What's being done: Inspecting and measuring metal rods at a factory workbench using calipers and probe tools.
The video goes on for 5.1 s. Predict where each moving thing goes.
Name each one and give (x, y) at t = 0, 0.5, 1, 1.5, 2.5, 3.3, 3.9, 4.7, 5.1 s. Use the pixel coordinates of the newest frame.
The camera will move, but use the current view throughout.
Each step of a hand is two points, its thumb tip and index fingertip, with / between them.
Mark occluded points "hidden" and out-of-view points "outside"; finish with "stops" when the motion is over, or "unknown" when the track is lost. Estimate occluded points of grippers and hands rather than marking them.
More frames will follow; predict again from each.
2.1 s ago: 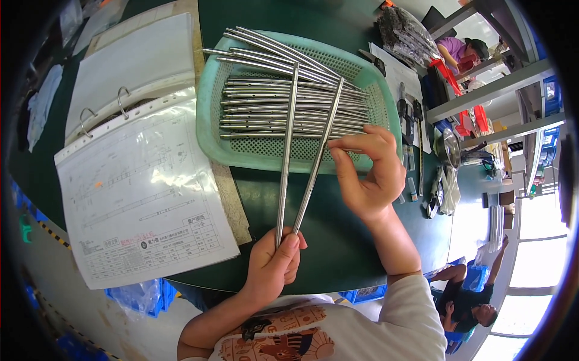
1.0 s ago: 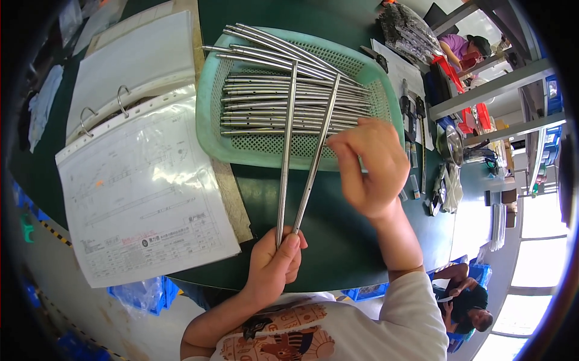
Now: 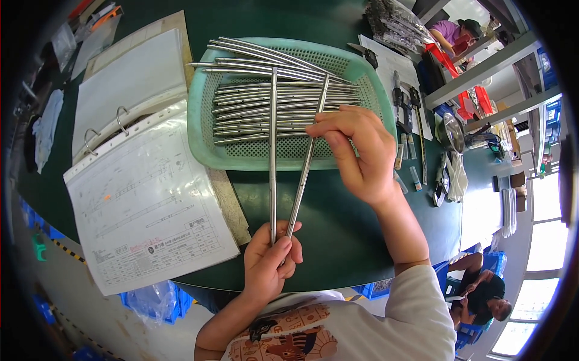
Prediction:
steel rod with holes: (308, 153) (311, 154) (313, 156) (361, 130) (365, 137) stops
steel rod with holes: (273, 159) (272, 159) (267, 166) (277, 168) (279, 163) (281, 165) (289, 163) (277, 165) (277, 166)
thin metal gauge pin: (312, 134) (321, 141) hidden hidden (294, 222) (292, 230) (298, 227) (309, 218) (298, 212)
left hand: (284, 239)/(297, 222) (288, 241)/(297, 224) (281, 241)/(294, 224) (274, 239)/(290, 213) (292, 249)/(281, 203) (297, 246)/(299, 213) (294, 242)/(302, 216) (294, 238)/(299, 213) (288, 243)/(289, 210)
right hand: (335, 129)/(325, 129) (330, 142)/(334, 140) (291, 209)/(295, 203) (354, 112)/(353, 113) (309, 230)/(305, 221) (305, 231)/(303, 223) (306, 229)/(311, 220) (311, 224)/(321, 219) (306, 214)/(308, 214)

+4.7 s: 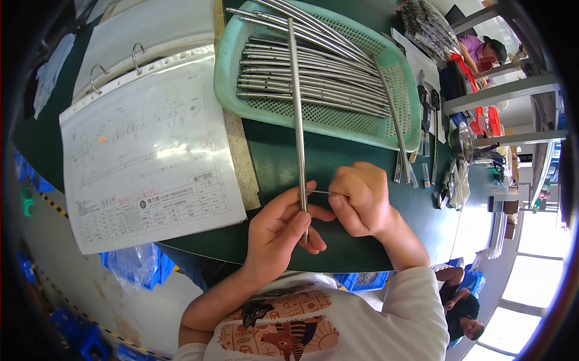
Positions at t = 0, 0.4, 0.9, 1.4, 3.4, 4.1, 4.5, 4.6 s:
steel rod with holes: (299, 131) (300, 132) (310, 128) (354, 132) (323, 128) (325, 131) (343, 131) (341, 130)
thin metal gauge pin: (324, 192) (311, 185) hidden hidden (336, 156) (330, 163) hidden hidden
left hand: (305, 212)/(312, 186) (298, 216)/(303, 181) (307, 214)/(307, 179) (323, 190)/(337, 178) (294, 191)/(308, 202) (297, 197)/(312, 206) (319, 190)/(332, 200) (320, 187)/(332, 198)
right hand: (325, 199)/(336, 196) (319, 189)/(320, 189) (316, 188)/(317, 183) (342, 186)/(350, 190) (345, 159)/(350, 164) (334, 164)/(342, 170) (351, 157)/(357, 167) (354, 154)/(358, 166)

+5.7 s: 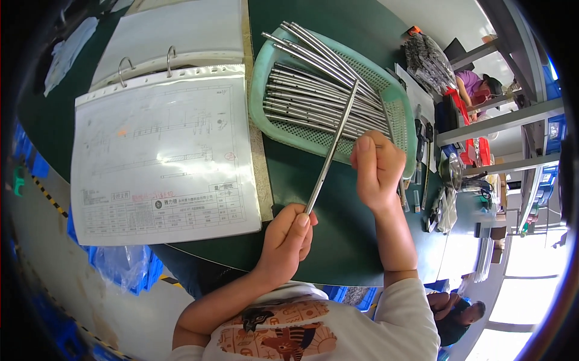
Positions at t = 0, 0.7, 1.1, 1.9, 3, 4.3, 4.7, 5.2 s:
steel rod with holes: (331, 155) (331, 158) (337, 152) (319, 186) (389, 153) (393, 150) stops
steel rod with holes: hidden hidden hidden hidden hidden (325, 69) (333, 70) (336, 138)
thin metal gauge pin: hidden (361, 154) (357, 154) hidden (299, 252) hidden hidden hidden
left hand: (305, 214)/(314, 224) (307, 217)/(314, 228) (307, 231)/(315, 221) (273, 264)/(282, 266) (394, 142)/(379, 150) (296, 54)/(293, 45) (311, 43)/(295, 36) (283, 188)/(290, 205)
right hand: (357, 140)/(354, 151) (346, 146)/(352, 155) (373, 152)/(347, 174) (356, 211)/(336, 249) (296, 256)/(296, 255) (413, 266)/(417, 227) (407, 273)/(429, 229) (345, 241)/(345, 227)

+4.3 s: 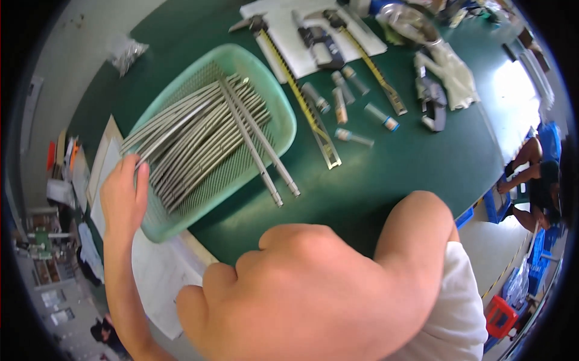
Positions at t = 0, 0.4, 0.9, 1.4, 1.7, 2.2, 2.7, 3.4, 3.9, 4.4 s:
steel rod with holes: (172, 129) (176, 123) (198, 194) (215, 210) (216, 210) (225, 212) (226, 212) (228, 212) (227, 213) (223, 212)
thin metal gauge pin: hidden hidden hidden (254, 231) (236, 251) (239, 255) (233, 258) (246, 258) (250, 255) hidden
left hand: (141, 164)/(138, 157) (130, 160)/(126, 162) (201, 260)/(222, 262) (239, 264)/(258, 241) (240, 263)/(261, 243) (252, 271)/(266, 249) (253, 272)/(264, 249) (255, 273)/(268, 252) (251, 265)/(268, 250) (242, 259)/(263, 268)
right hand: (270, 321)/(239, 280) (284, 322)/(250, 280) (264, 275)/(248, 268) (251, 245)/(238, 233) (236, 254)/(230, 243) (244, 264)/(240, 258) (244, 255)/(224, 254) (257, 256)/(242, 256) (261, 255)/(245, 254) (253, 260)/(244, 262)

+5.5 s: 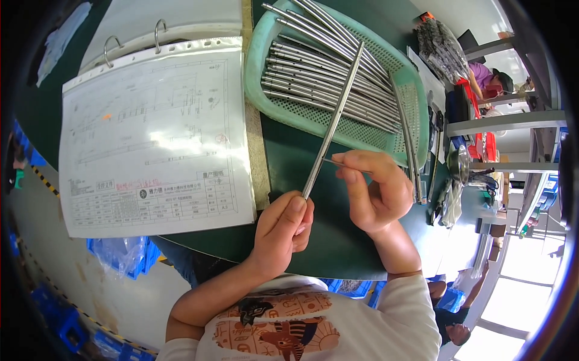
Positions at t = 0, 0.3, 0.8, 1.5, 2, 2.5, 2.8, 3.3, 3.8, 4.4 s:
steel rod with holes: (329, 135) (330, 135) (331, 136) (334, 133) (334, 135) (332, 135) (336, 131) (306, 119) (409, 130) (410, 145)
thin metal gauge pin: (338, 163) (337, 161) (338, 166) (359, 120) (361, 118) (353, 119) (349, 127) (346, 186) (341, 234) hidden
left hand: (298, 195)/(306, 222) (300, 196)/(308, 222) (302, 195)/(308, 223) (307, 192)/(302, 220) (307, 194)/(302, 221) (305, 197)/(300, 222) (296, 197)/(291, 222) (251, 191)/(259, 209) (361, 129)/(347, 161) (384, 122)/(364, 129)
right hand: (343, 167)/(347, 160) (345, 165)/(350, 158) (342, 169)/(346, 160) (371, 136)/(372, 128) (365, 116)/(363, 112) (354, 119)/(357, 116) (348, 128)/(354, 123) (337, 222)/(343, 207) (345, 238)/(345, 231) (336, 237)/(339, 222)

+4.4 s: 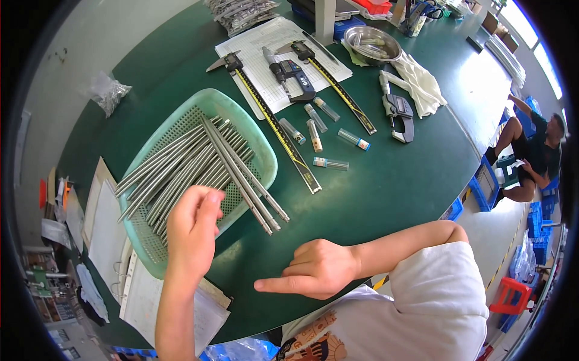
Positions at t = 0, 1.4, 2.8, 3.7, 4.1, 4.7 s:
clear plastic tube with blue cap: (331, 163) hidden (329, 164) (327, 176) (289, 234) (322, 193)
left hand: (211, 194)/(218, 207) (190, 332)/(188, 295) (314, 258)/(313, 248) (309, 253)/(314, 249) (307, 248)/(303, 236) (296, 248)/(299, 232)
right hand: (291, 283)/(266, 283) (240, 350)/(229, 351) (333, 169)/(333, 158) (330, 158)/(327, 166) (303, 228)/(300, 227) (326, 181)/(327, 176)

